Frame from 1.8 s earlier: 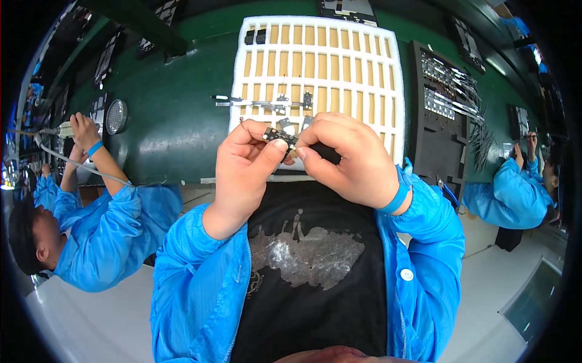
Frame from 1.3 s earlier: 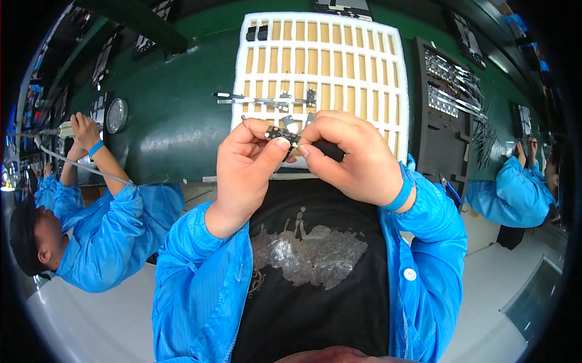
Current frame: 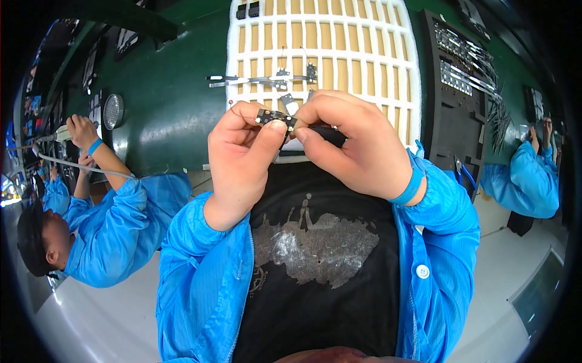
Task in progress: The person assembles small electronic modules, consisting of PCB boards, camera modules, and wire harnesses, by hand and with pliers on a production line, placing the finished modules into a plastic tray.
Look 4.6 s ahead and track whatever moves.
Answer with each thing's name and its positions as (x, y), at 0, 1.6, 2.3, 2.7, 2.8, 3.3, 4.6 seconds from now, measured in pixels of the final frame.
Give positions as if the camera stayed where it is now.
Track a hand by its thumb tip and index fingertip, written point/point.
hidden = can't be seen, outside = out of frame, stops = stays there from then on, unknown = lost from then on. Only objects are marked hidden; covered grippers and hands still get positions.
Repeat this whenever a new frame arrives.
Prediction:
small circuit board module with flex cable: (276, 119) (438, 8) outside hidden hidden hidden hidden
left hand: (278, 124)/(273, 123) (250, 125)/(248, 118) (265, 139)/(264, 136) (263, 141)/(262, 138) (269, 142)/(267, 136) (272, 134)/(272, 126) (438, 75)/(436, 60)
right hand: (309, 133)/(309, 127) (441, 12)/(429, 10) outside outside unknown

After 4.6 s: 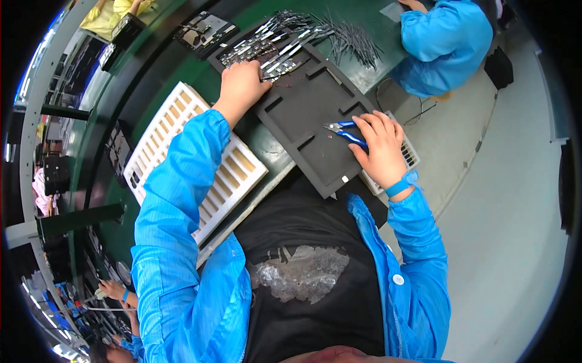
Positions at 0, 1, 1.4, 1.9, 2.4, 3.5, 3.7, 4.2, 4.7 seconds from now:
blue-handled cutting pliers: (347, 132) (362, 133) (362, 132) (373, 130) (336, 104) (361, 110) (353, 111) stops
circuit board panel with flex cables: (280, 70) (279, 71) (277, 71) (263, 88) (288, 119) (313, 81) (304, 87) (298, 90) (305, 87)
left hand: (267, 84)/(256, 76) (266, 86)/(256, 75) (267, 84)/(260, 73) (256, 90)/(258, 90) (265, 124)/(267, 114) (273, 111)/(298, 92) (310, 144)/(321, 101) (293, 151)/(331, 100) (299, 107)/(339, 97)
right hand: (359, 144)/(360, 117) (360, 140)/(365, 126) (359, 138)/(363, 126) (363, 127)/(369, 122) (324, 120)/(329, 102) (329, 112)/(341, 105) (323, 117)/(334, 108) (321, 127)/(331, 118) (322, 126)/(327, 110)

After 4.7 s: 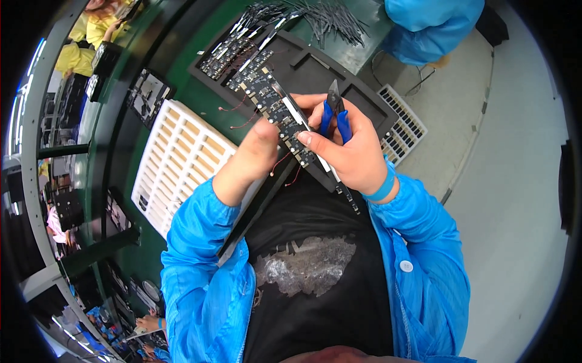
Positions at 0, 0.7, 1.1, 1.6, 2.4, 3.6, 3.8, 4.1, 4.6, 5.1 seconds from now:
blue-handled cutting pliers: (335, 111) (340, 122) (331, 138) (325, 134) (326, 147) (327, 126) (328, 128) (331, 130) (366, 120) (380, 122)
circuit board panel with flex cables: (276, 107) (260, 98) (260, 96) (256, 96) (269, 80) (277, 80) (279, 79) (290, 78) (299, 101) (318, 87)
short circuit board section with flex cables: hidden hidden hidden hidden hidden hidden hidden hidden (355, 54) (375, 58)
left hand: (270, 139)/(321, 100) (282, 100)/(284, 111) (285, 103)/(282, 103) (286, 107)/(282, 101) (272, 82)/(289, 109) (283, 90)/(298, 106) (280, 91)/(299, 107) (282, 83)/(308, 111) (307, 81)/(315, 104) (332, 81)/(320, 87)
right hand: (305, 138)/(309, 120) (335, 133)/(333, 117) (338, 148)/(330, 119) (340, 149)/(333, 107) (329, 154)/(319, 133) (329, 138)/(322, 113) (330, 140)/(322, 123) (333, 139)/(324, 141) (363, 129)/(351, 124) (378, 130)/(366, 122)

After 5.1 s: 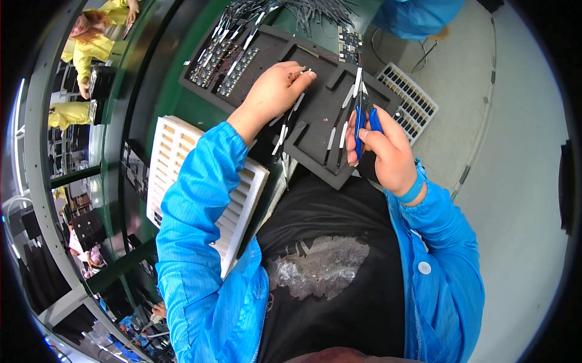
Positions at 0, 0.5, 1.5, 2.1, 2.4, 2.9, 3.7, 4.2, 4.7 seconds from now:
blue-handled cutting pliers: (366, 121) (369, 122) (354, 132) (335, 144) (326, 152) (322, 142) (322, 144) (343, 127) (359, 115)
circuit board panel with flex cables: (298, 86) (290, 103) stops
short circuit board section with flex cables: (350, 46) (355, 49) (329, 65) (285, 95) (269, 105) (279, 111) (285, 107) (255, 95) hidden
thin black board edge strip: hidden hidden hidden hidden hidden hidden hidden (337, 122) (353, 113)
left hand: (312, 77)/(302, 84) (291, 47)/(296, 70) (281, 81)/(260, 75) (293, 108)/(297, 100) (263, 101)/(286, 112) (276, 113)/(293, 126) (270, 104)/(304, 119) (252, 77)/(255, 121) (295, 96)/(273, 113)
right hand: (364, 131)/(350, 123) (369, 132)/(355, 126) (352, 143)/(342, 136) (335, 157)/(329, 144) (327, 163)/(321, 150) (323, 154)/(315, 134) (324, 159)/(317, 154) (343, 146)/(327, 139) (356, 129)/(341, 121)

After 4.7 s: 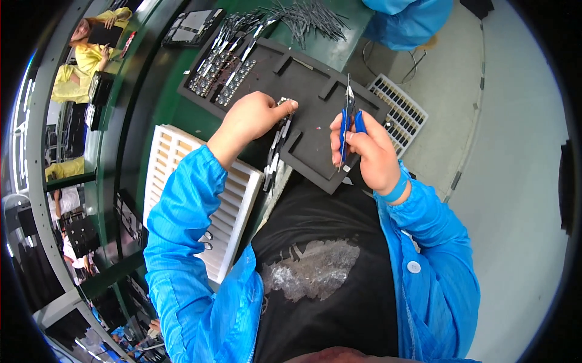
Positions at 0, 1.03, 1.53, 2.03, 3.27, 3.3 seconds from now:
blue-handled cutting pliers: (351, 121) (331, 102) (322, 94) (325, 144) stops
left hand: (291, 105)/(269, 121) (287, 130)/(270, 123) (285, 129)/(270, 123) (284, 135)/(272, 126) (283, 126)/(272, 128) (282, 126)/(272, 128)
right hand: (349, 133)/(334, 126) (322, 10)/outside (334, 99)/(314, 85) (312, 121)/(306, 103) (293, 118)/(290, 100) (294, 117)/(291, 99)

